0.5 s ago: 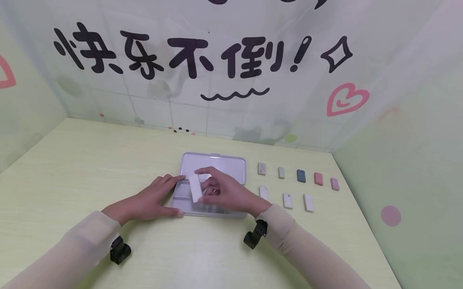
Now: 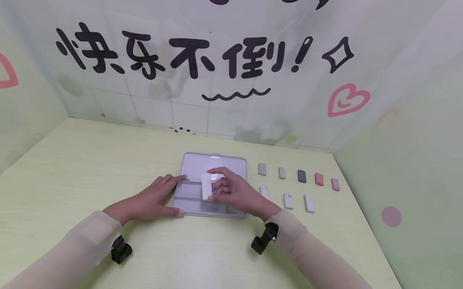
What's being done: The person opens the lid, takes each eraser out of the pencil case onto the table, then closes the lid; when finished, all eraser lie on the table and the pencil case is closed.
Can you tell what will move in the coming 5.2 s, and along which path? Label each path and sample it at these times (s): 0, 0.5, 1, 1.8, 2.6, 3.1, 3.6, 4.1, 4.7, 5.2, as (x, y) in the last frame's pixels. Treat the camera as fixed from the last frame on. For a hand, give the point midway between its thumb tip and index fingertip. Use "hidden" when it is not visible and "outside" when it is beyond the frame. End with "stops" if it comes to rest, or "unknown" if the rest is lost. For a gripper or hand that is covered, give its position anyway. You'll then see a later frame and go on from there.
large white eraser: (206, 186) (242, 188) (286, 192) (329, 207) (329, 210) stops
right hand: (208, 187) (245, 189) (291, 193) (334, 208) (334, 210) (335, 211) (329, 192) (262, 163) (243, 158) (243, 155)

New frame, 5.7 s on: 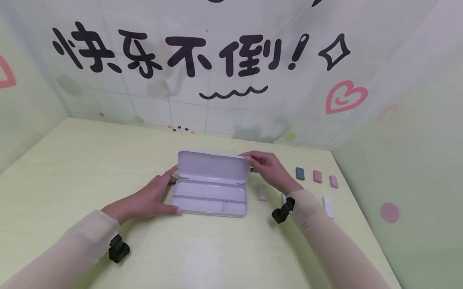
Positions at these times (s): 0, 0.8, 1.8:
lavender pencil case: (211, 184) (209, 195) (209, 197)
left hand: (180, 188) (183, 194) (187, 196)
right hand: (242, 159) (235, 201) (235, 201)

